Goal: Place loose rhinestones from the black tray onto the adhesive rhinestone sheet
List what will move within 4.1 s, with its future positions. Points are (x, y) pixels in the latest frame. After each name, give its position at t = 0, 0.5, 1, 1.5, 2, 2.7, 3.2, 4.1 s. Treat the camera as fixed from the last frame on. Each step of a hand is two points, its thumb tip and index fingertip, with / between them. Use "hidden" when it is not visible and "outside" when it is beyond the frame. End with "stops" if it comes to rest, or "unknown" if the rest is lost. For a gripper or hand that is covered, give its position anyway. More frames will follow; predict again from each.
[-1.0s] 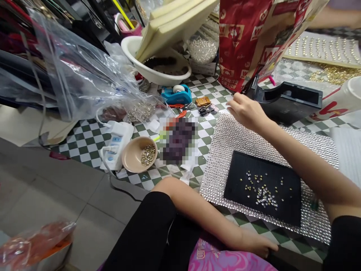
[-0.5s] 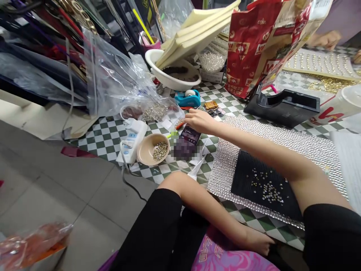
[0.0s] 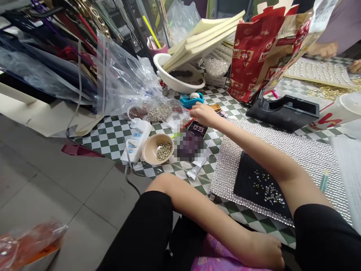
red-handled cutting pliers: (189, 122) (193, 119) (198, 114) (209, 106) (255, 96) (326, 131) outside (332, 132)
white glue tube: hidden hidden hidden hidden hidden hidden (266, 133) (263, 141)
left hand: (260, 222)/(251, 203) (194, 103)/(196, 106) (195, 105)/(196, 105) (200, 101)/(207, 98) (231, 103)/(234, 103) (202, 151)/(204, 152) (265, 139)/(261, 143) (266, 144)/(262, 147)
right hand: (195, 115)/(194, 119) (199, 113)/(199, 111) (203, 105)/(199, 105) (213, 94)/(206, 96) (232, 126)/(218, 108) (291, 138)/(283, 138) (297, 156)/(288, 139) (295, 158)/(282, 138)

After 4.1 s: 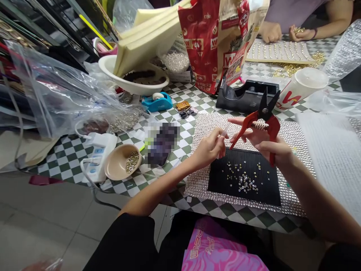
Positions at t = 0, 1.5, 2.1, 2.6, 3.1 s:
red-handled cutting pliers: (263, 117) (233, 144) (196, 139) (192, 105) (184, 105)
white glue tube: (225, 135) (215, 140) (180, 138) (172, 140) (172, 139)
left hand: (227, 137)/(226, 140) (224, 139)/(217, 139) (187, 134)/(183, 137) (176, 133)/(177, 137) (175, 136)/(184, 138)
right hand: (253, 146)/(237, 129) (225, 149)/(239, 154) (195, 143)/(209, 148) (187, 108)/(199, 110) (179, 104)/(184, 93)

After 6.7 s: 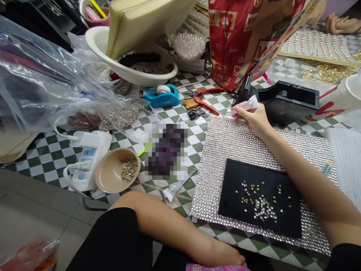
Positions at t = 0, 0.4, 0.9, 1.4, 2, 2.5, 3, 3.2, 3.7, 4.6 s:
white glue tube: (248, 105) (248, 105) (251, 106) (251, 106) (251, 106) (254, 106) (253, 106) (256, 106) (257, 106) (259, 106)
left hand: (226, 265)/outside (222, 266)/outside (217, 267)/outside outside (222, 268)/outside unknown
right hand: (233, 108)/(233, 109) (233, 108)/(233, 109) (236, 108)/(237, 109) (235, 108)/(236, 110) (235, 109)/(235, 110) (237, 108)/(239, 111) (237, 109)/(237, 111) (239, 108)/(240, 110) (240, 109)/(240, 111) (242, 109)/(244, 111)

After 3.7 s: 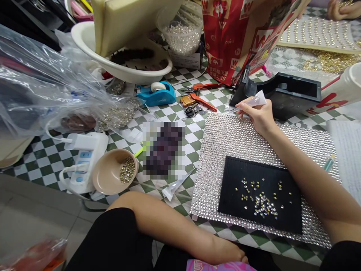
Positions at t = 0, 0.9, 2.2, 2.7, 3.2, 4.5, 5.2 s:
white glue tube: (255, 101) (258, 101) (260, 100) (264, 100) (262, 101) (269, 101) (268, 104)
left hand: (224, 263)/(237, 269) (227, 264)/(238, 267) (225, 263)/(240, 266) (223, 263)/(239, 266) (224, 264)/(241, 267) (226, 258)/(238, 270) (229, 256)/(234, 269)
right hand: (237, 104)/(238, 107) (240, 104)/(242, 106) (241, 104)/(244, 107) (245, 104)/(247, 106) (243, 104)/(246, 107) (251, 103)/(252, 107) (250, 106)/(250, 109)

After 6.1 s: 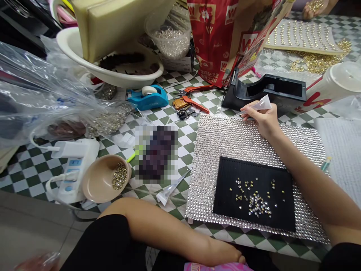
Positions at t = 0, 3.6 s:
white glue tube: (259, 105) (271, 107)
right hand: (241, 108)/(244, 110) (252, 109)/(253, 112)

